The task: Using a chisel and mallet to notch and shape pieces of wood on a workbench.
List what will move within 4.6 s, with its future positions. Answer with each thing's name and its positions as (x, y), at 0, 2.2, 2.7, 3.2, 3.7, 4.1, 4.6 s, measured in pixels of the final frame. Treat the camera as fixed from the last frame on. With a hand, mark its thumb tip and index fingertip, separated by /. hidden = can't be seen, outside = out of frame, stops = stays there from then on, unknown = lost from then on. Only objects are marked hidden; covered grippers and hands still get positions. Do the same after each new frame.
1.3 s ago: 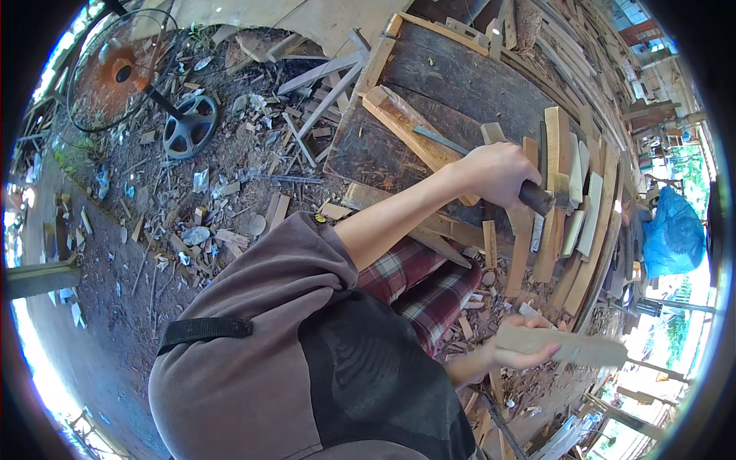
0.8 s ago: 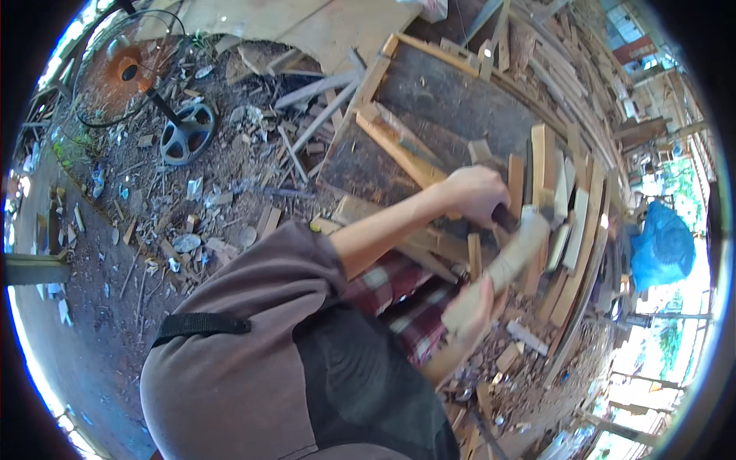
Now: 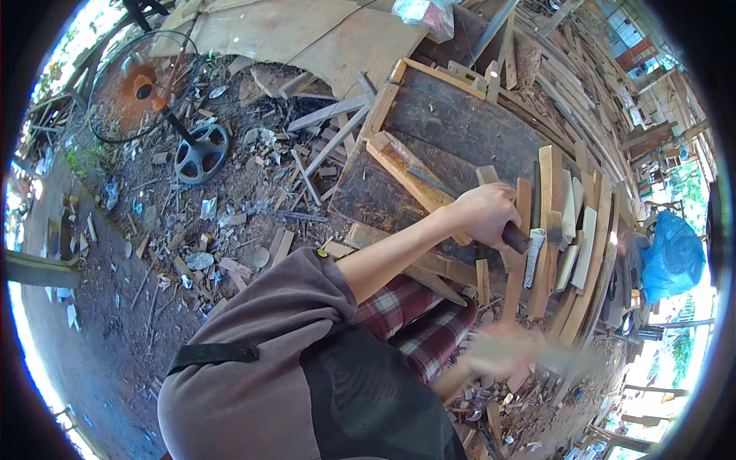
chisel with dark handle: (511, 235) (527, 253) (525, 248) (520, 249) (520, 245) (517, 246) (508, 248)
grey wooden mallet block: (541, 352) (560, 374) (509, 305) (552, 339) (526, 303) (560, 338) (504, 294)
left hand: (501, 247)/(507, 232) (520, 262)/(518, 249) (514, 259)/(511, 244) (505, 258)/(506, 244) (509, 254)/(509, 239) (505, 259)/(507, 244) (497, 261)/(498, 246)
right hand: (528, 353)/(534, 331) (558, 381)/(561, 357) (511, 312)/(516, 305) (546, 342)/(545, 322) (529, 317)/(518, 300) (540, 340)/(535, 320) (517, 315)/(518, 306)

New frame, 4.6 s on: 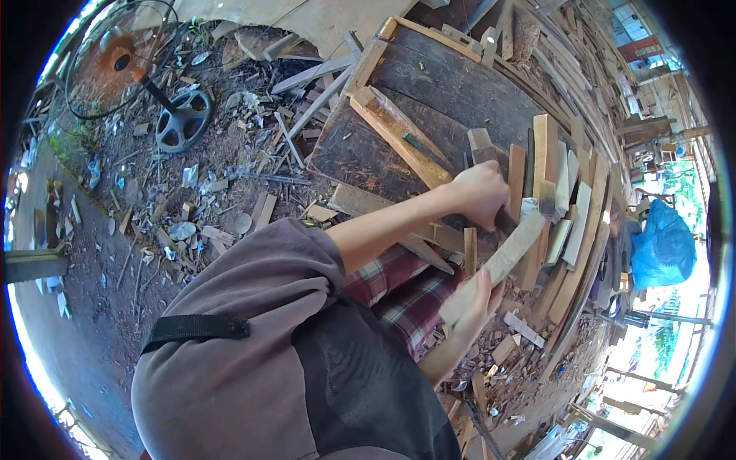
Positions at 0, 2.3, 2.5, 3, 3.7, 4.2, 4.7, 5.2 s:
chisel with dark handle: (504, 219) (503, 233) (509, 231) (507, 228) (501, 223) (513, 232) (502, 230) (511, 218)
grey wooden mallet block: (497, 267) (507, 312) (517, 317) (537, 338) (492, 281) (530, 308) (513, 294) (528, 322)
right hand: (510, 290)/(510, 281) (501, 330)/(513, 315) (508, 319)/(515, 306) (524, 339)/(535, 324) (504, 307)/(501, 289) (528, 319)/(522, 296) (514, 300)/(506, 282) (516, 307)/(516, 287)

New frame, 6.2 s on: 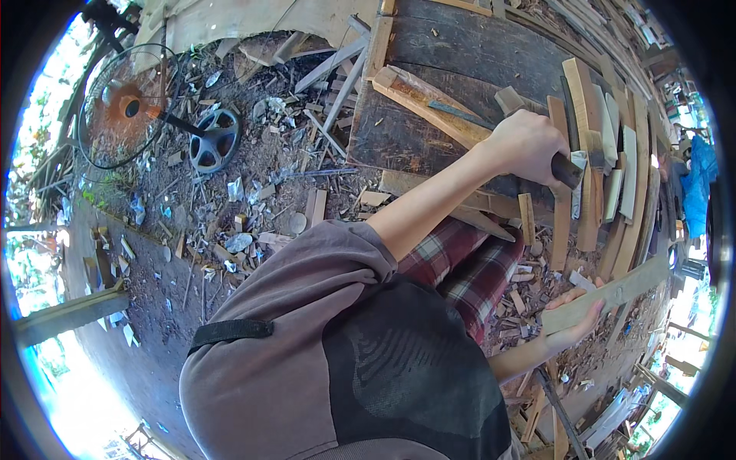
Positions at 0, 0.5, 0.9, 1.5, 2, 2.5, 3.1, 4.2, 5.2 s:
chisel with dark handle: (561, 168) (565, 174) (567, 181) (560, 172) (559, 157) (537, 297) (487, 144) (168, 172) (392, 150)
grey wooden mallet block: (607, 296) (615, 295) (613, 292) (603, 271) (603, 297) (607, 299) (576, 310) (565, 282) (536, 251)
notched orange-brown wood piece: (434, 109) (434, 109) (434, 109) (434, 109) (434, 109) (434, 109) (435, 110) (192, 141) (448, 115)
left hand: (555, 184)/(556, 161) (555, 185)/(554, 166) (557, 192)/(554, 173) (550, 187)/(551, 167) (549, 176)/(551, 151) (526, 293)/(547, 276) (480, 168)/(497, 135) (180, 148)/(178, 146) (393, 162)/(424, 124)
right hand: (607, 303)/(601, 277) (612, 300)/(611, 279) (610, 297)/(611, 278) (585, 282)/(578, 254) (604, 299)/(601, 272) (588, 306)/(589, 287) (561, 311)/(570, 291) (535, 235)/(542, 219) (521, 265)/(536, 258)

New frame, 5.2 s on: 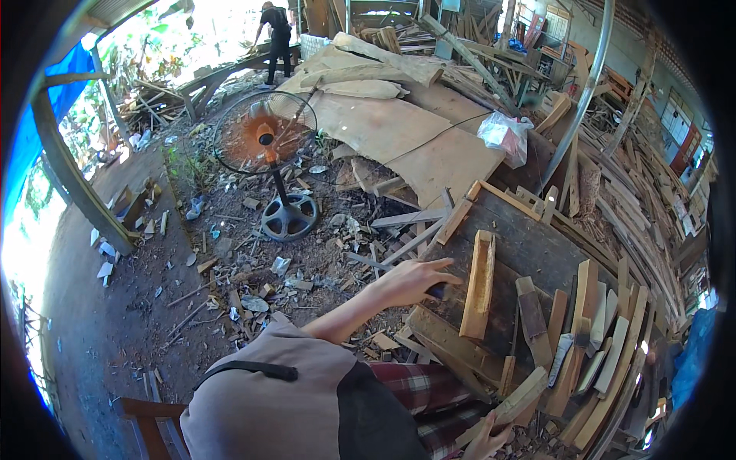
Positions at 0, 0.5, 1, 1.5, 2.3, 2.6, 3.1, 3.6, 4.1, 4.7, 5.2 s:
chisel with dark handle: (434, 291) (432, 342) (437, 345) (418, 373) (431, 390) (430, 391) (426, 388) (421, 392) (425, 392) stops
grey wooden mallet block: (508, 408) (491, 390) (481, 383) (495, 383) (526, 313) (526, 299) (530, 312) stops
left hand: (430, 300)/(462, 282) (438, 359)/(439, 335) (447, 358)/(447, 338) (418, 382)/(419, 370) (428, 401)/(435, 387) (426, 401)/(434, 386) (427, 397)/(430, 383) stops
right hand: (491, 415)/(507, 418) (475, 400)/(497, 400) (463, 394)/(482, 391) (482, 391)/(500, 395) (516, 331)/(537, 328) (518, 316)/(542, 315) outside unknown

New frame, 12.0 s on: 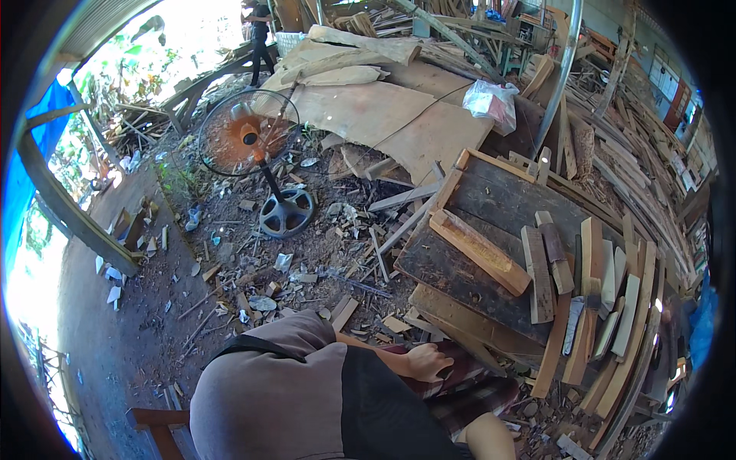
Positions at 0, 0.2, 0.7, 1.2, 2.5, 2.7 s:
chisel with dark handle: (443, 370) (444, 372) (443, 372) (442, 375) (433, 354) (439, 369)
left hand: (438, 380)/(445, 365) (439, 381)/(445, 367) (439, 381)/(445, 366) (436, 384)/(442, 371) (441, 360)/(434, 352) (446, 370)/(438, 363)

